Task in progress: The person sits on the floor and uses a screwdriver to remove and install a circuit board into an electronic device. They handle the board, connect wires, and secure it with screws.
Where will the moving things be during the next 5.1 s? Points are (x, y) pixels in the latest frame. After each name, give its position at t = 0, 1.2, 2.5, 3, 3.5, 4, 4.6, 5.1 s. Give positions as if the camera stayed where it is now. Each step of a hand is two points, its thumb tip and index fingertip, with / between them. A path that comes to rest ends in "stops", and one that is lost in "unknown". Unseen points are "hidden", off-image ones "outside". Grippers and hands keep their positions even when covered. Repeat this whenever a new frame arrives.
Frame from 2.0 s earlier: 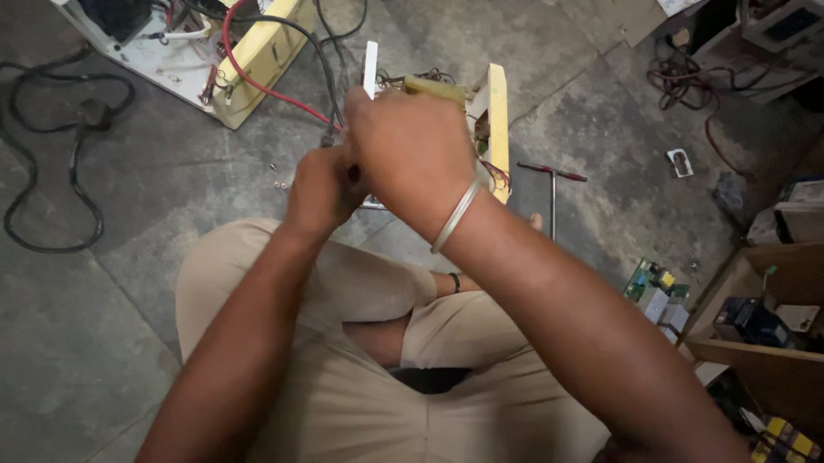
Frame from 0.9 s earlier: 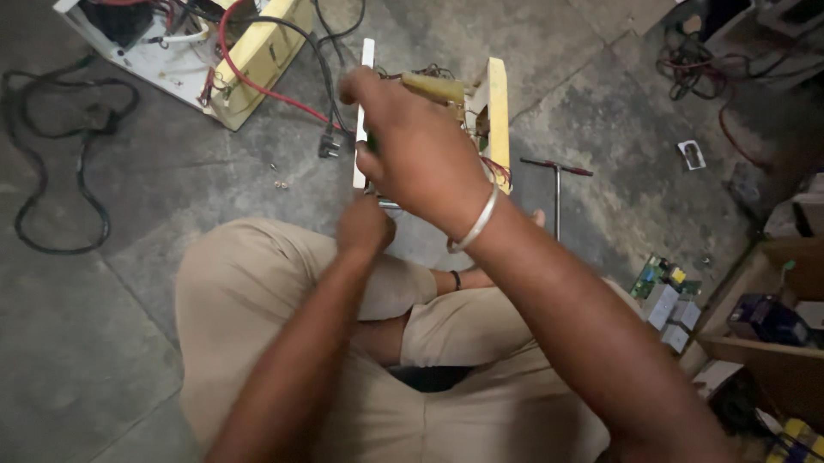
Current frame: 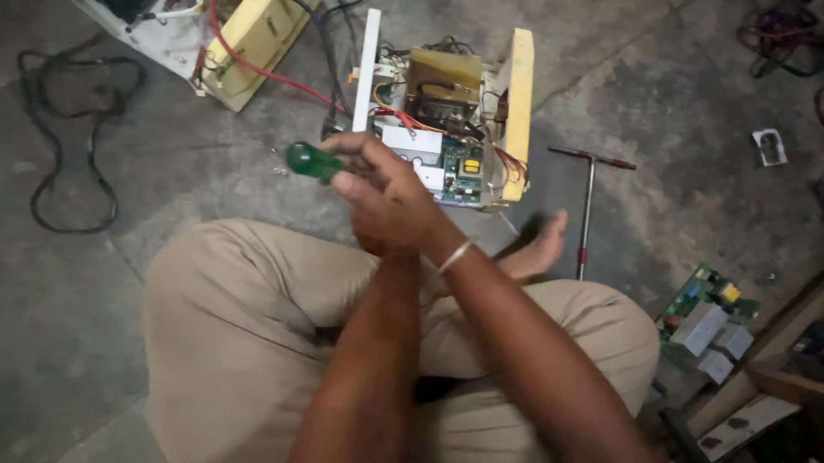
green-handled screwdriver with yellow shaft: (337, 171) outside (531, 155) (549, 160) (545, 163) stops
left hand: (360, 178)/(378, 190) (626, 264)/(634, 262) (472, 202)/(490, 183) (491, 199)/(503, 186) stops
right hand: (336, 181)/(322, 150) outside (516, 157)/(536, 143) (545, 165)/(551, 139) (542, 167)/(548, 147) (540, 166)/(548, 148) stops

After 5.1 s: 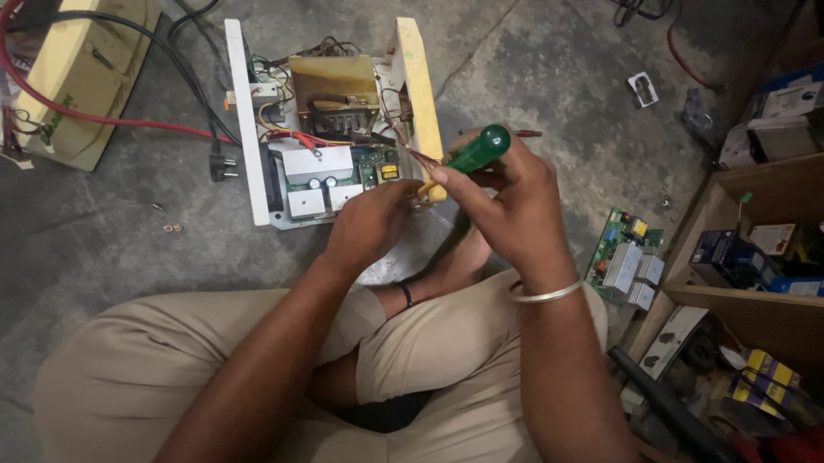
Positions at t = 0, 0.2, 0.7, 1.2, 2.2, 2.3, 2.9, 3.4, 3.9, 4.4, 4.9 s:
green-handled screwdriver with yellow shaft: (448, 170) (447, 167) (458, 182) (465, 159) (450, 155) (445, 154) (443, 139) (436, 150) (415, 150) stops
left hand: (407, 206)/(416, 184) (409, 202)/(416, 184) (408, 204)/(415, 190) (423, 198)/(428, 164) (424, 183)/(421, 161) (420, 180)/(415, 163) (424, 178)/(412, 154) (408, 177)/(405, 164) (397, 184)/(397, 168) (410, 191)/(404, 162) (405, 185)/(402, 155)
right hand: (437, 173)/(451, 152) (437, 163)/(459, 125) (476, 134)/(458, 189) (530, 96)/(452, 139) (468, 117)/(456, 93) (468, 117)/(451, 91) (412, 127)/(432, 92) (404, 146)/(409, 114) (398, 173)/(411, 151) (410, 173)/(413, 162) (405, 168)/(409, 154)

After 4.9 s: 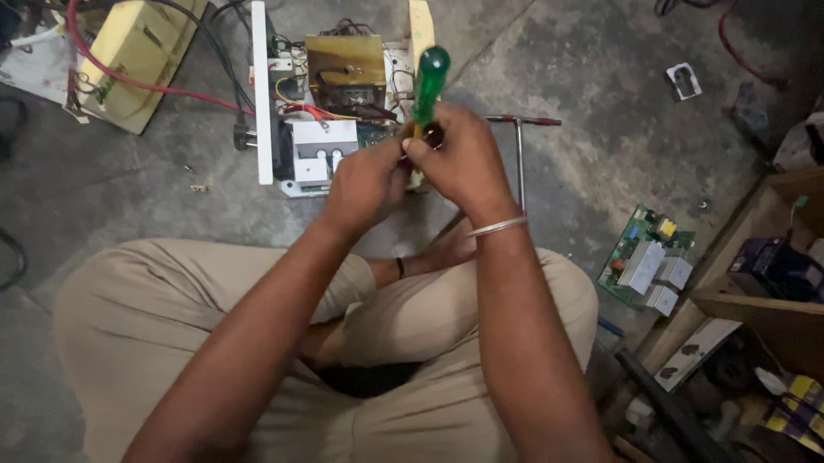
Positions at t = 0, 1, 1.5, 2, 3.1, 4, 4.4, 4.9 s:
green-handled screwdriver with yellow shaft: (420, 123) (416, 128) (412, 130) (417, 123) hidden (560, 134) (521, 180) (515, 192)
green circuit board with silver heatsinks: (342, 149) (342, 149) (342, 149) (342, 149) (342, 149) (342, 149) (335, 163) (334, 166)
left hand: (412, 161)/(411, 133) (409, 191)/(402, 185) (409, 190)/(400, 187) (410, 189)/(400, 187) (553, 213)/(548, 207) (325, 210)/(326, 184) (320, 186)/(321, 174) (335, 205)/(328, 177)

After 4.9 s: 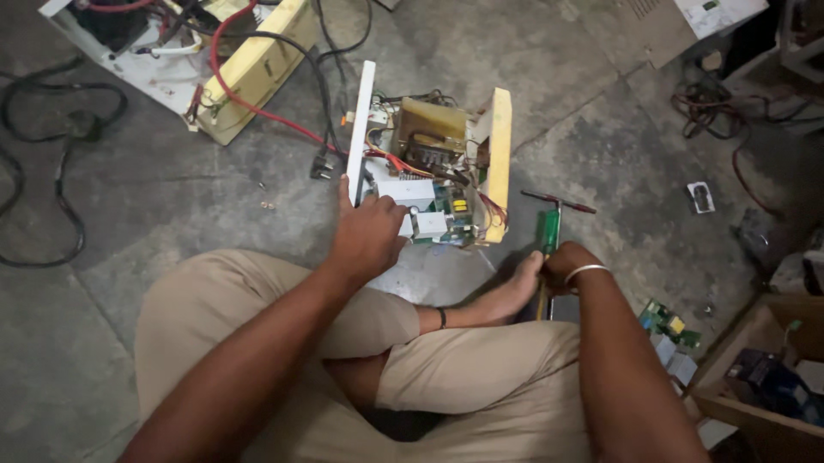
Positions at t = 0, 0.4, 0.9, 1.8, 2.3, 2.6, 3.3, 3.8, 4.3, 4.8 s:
green circuit board with silver heatsinks: (420, 211) (416, 225) (416, 222) (414, 228) (416, 238) (414, 239) (420, 242) (426, 229) stops
left hand: (401, 244)/(402, 217) (410, 260)/(403, 237) (408, 276)/(398, 260) (408, 229)/(386, 212) (406, 228)/(386, 207) (405, 235)/(389, 209) (406, 252)/(389, 208) (414, 232)/(391, 208) (416, 243)/(389, 211) (422, 234)/(392, 217)
right hand: (556, 293)/(562, 286) (555, 293)/(555, 287) (551, 292)/(547, 287) (523, 220)/(528, 217) (405, 203)/(406, 199) (402, 208)/(409, 201) (393, 208)/(418, 192) (420, 199)/(428, 190) (500, 175)/(496, 177) (518, 159)/(520, 156)

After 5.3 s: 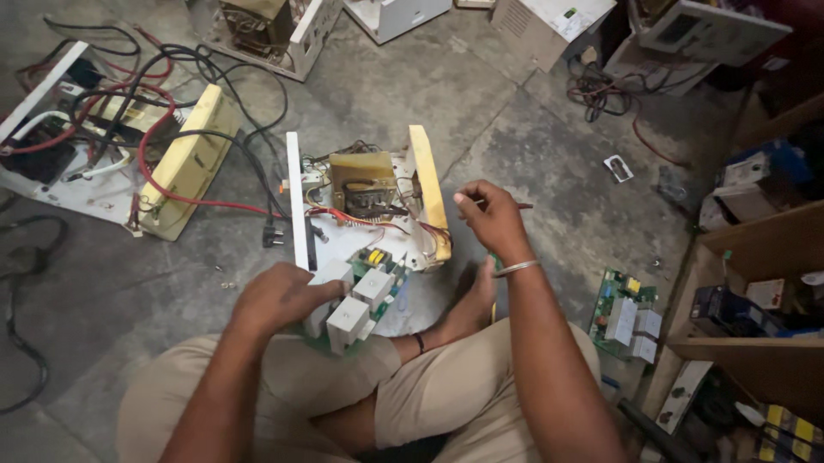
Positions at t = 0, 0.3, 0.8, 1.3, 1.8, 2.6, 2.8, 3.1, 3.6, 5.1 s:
green circuit board with silver heatsinks: (359, 300) (357, 281) (334, 241) (356, 268) (377, 321) (376, 322) (378, 327) (374, 328) (375, 325) (390, 253)
left hand: (341, 289)/(310, 301) (320, 271)/(330, 291) (312, 250)/(345, 267) (328, 273)/(361, 295) (363, 340)/(345, 329) (371, 338)/(337, 328) (371, 336)/(344, 329) (370, 333)/(345, 327) (369, 337)/(345, 311) (336, 311)/(291, 233)
right hand: (457, 198)/(460, 196) (453, 203)/(452, 200) (447, 213)/(447, 212) (407, 220)/(395, 235) (393, 215)/(369, 249) (376, 245)/(375, 260) (375, 261)/(375, 263) (377, 266)/(374, 261) (377, 262)/(369, 259) (455, 237)/(444, 209)

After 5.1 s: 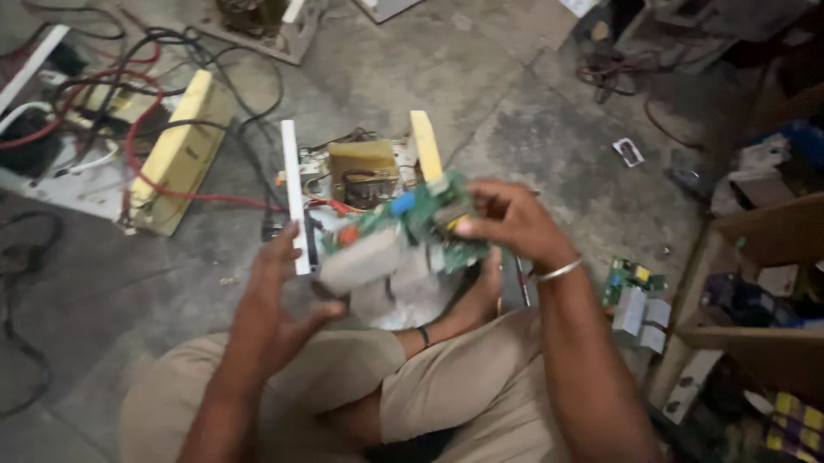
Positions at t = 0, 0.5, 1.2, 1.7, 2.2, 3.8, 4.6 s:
green circuit board with silver heatsinks: (397, 247) (601, 126) (587, 172) (585, 179) stops
left hand: (342, 308)/(293, 226) (325, 271)/(303, 238) (322, 268)/(308, 245) (320, 261)/(305, 243) (311, 271)/(296, 253) (320, 289)/(300, 269) (314, 273)/(298, 269)
right hand: (465, 228)/(453, 198) (626, 147)/(626, 146) (608, 196)/(604, 194) (606, 193)/(597, 192) (573, 141)/(606, 135) (462, 353)/(428, 306) (425, 240)/(440, 214)

